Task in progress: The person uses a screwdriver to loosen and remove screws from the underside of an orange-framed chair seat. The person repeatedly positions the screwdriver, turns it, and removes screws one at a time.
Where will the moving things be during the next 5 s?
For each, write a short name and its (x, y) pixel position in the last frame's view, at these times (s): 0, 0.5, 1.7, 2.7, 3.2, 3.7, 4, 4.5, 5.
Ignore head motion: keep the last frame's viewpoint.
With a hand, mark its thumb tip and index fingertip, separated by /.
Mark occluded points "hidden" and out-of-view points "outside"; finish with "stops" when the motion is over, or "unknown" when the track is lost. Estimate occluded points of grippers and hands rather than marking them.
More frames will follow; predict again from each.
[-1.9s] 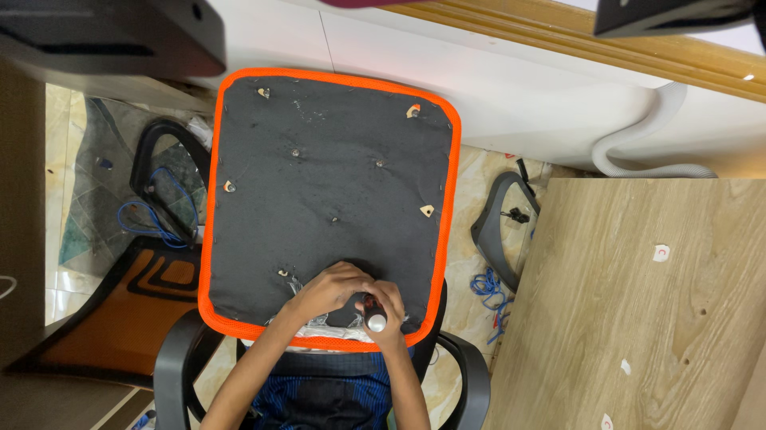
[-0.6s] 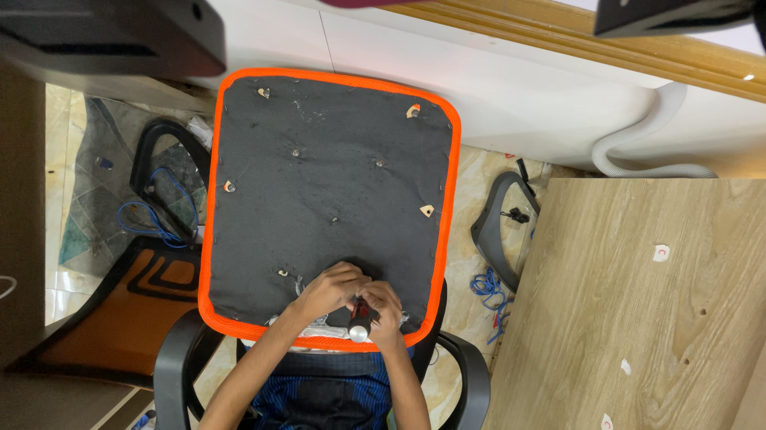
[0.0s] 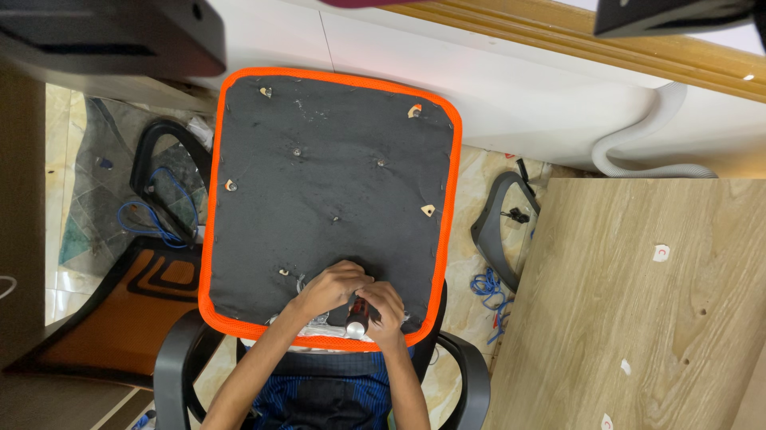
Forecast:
orange-framed chair seat: (330, 208) (330, 208) (330, 208) (330, 213) (328, 205) (331, 202) (332, 206) (369, 226) (372, 228)
red and black screwdriver: (358, 317) (372, 319) (377, 326) (371, 242) (432, 189) (445, 167) (450, 169) (497, 212) (372, 173)
left hand: (360, 286)/(369, 283) (367, 294)/(369, 286) (358, 287)/(370, 285) (365, 291)/(367, 288) (363, 281)/(368, 273) (248, 164)/(214, 149) (235, 171)/(208, 164) (261, 191)/(256, 181) (244, 195)/(246, 189)
right hand: (350, 301)/(361, 292) (350, 303)/(373, 295) (359, 314)/(367, 296) (368, 262)/(376, 261) (417, 202)/(429, 202) (432, 182)/(444, 178) (437, 185)/(449, 176) (481, 222)/(488, 219) (355, 186)/(349, 180)

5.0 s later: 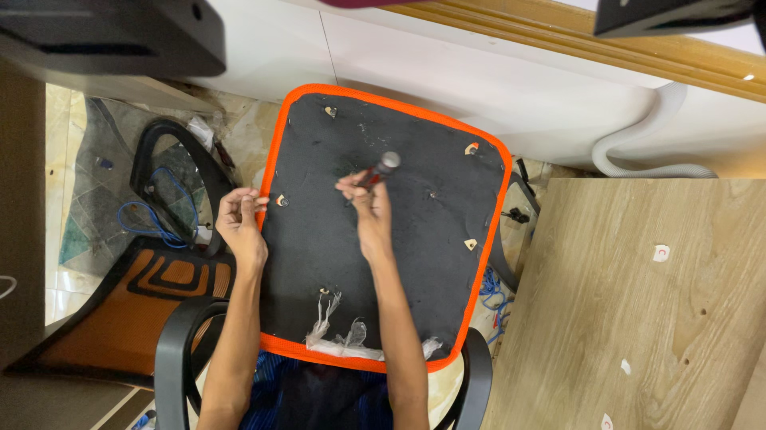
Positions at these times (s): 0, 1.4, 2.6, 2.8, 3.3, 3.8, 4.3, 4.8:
orange-framed chair seat: (377, 227) (391, 236) stops
red and black screwdriver: (376, 173) (305, 185) (312, 186) (305, 190) (296, 179) (282, 184) (285, 185) (284, 192)
left hand: (249, 195)/(251, 189) (301, 201)/(302, 187) (315, 198)/(316, 201) (315, 200)/(316, 196) (316, 196)/(310, 193) (307, 195)/(302, 200) (301, 203)/(297, 200) (296, 196)/(295, 189)
right hand: (359, 185)/(353, 180) (299, 192)/(304, 178) (302, 191)/(314, 178) (301, 194)/(314, 179) (307, 194)/(310, 170) (292, 197)/(294, 175) (284, 202)/(292, 179) (285, 203)/(292, 180)

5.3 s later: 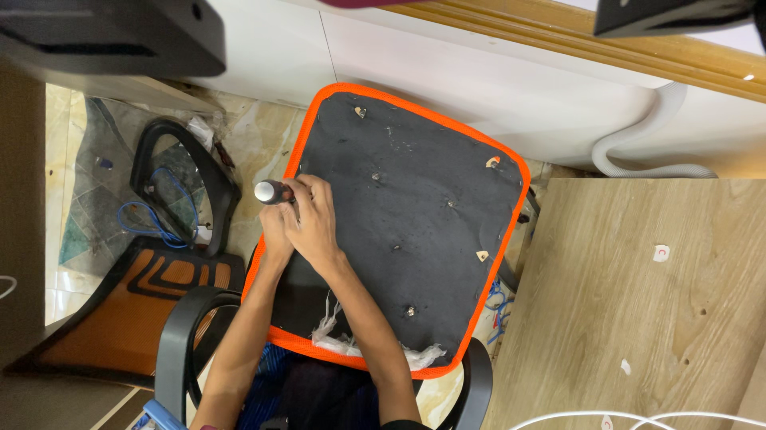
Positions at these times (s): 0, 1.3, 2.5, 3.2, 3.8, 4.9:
red and black screwdriver: (276, 192) (305, 191) (290, 183) (281, 193) (282, 185) (309, 185)
left hand: (298, 199)/(296, 197) (313, 202)/(309, 195) (303, 199)/(301, 197) (302, 202)/(304, 206) (303, 202)/(300, 209) (309, 200)/(314, 194)
right hand: (280, 203)/(288, 180) (304, 198)/(312, 179) (295, 199)/(299, 175) (294, 205)/(294, 179) (290, 207)/(294, 180) (309, 198)/(315, 177)

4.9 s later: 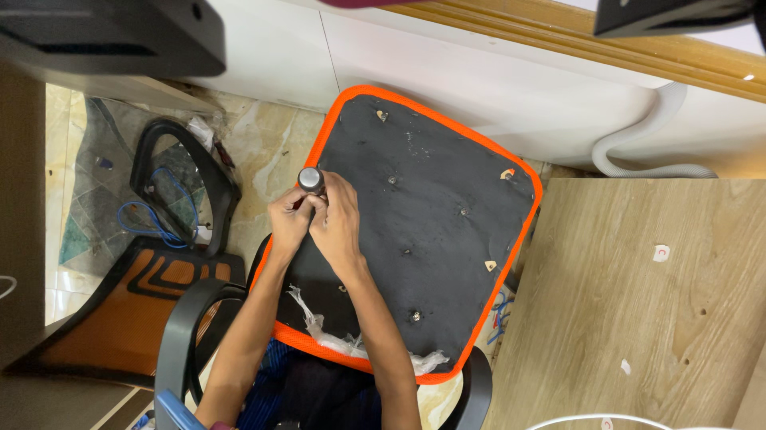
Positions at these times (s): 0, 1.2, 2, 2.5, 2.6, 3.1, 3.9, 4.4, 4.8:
red and black screwdriver: (311, 183) (211, 150) (245, 142) (248, 141) (248, 141) (256, 141) stops
left hand: (311, 197)/(316, 192) (250, 186)/(262, 192) (266, 184)/(277, 188) (266, 183)/(277, 188) (267, 183)/(278, 187) (271, 183)/(281, 189) stops
right hand: (312, 195)/(317, 174) (304, 199)/(314, 184) (305, 205)/(310, 185) (300, 199)/(307, 184) (302, 201)/(303, 185) (307, 211)/(301, 191) stops

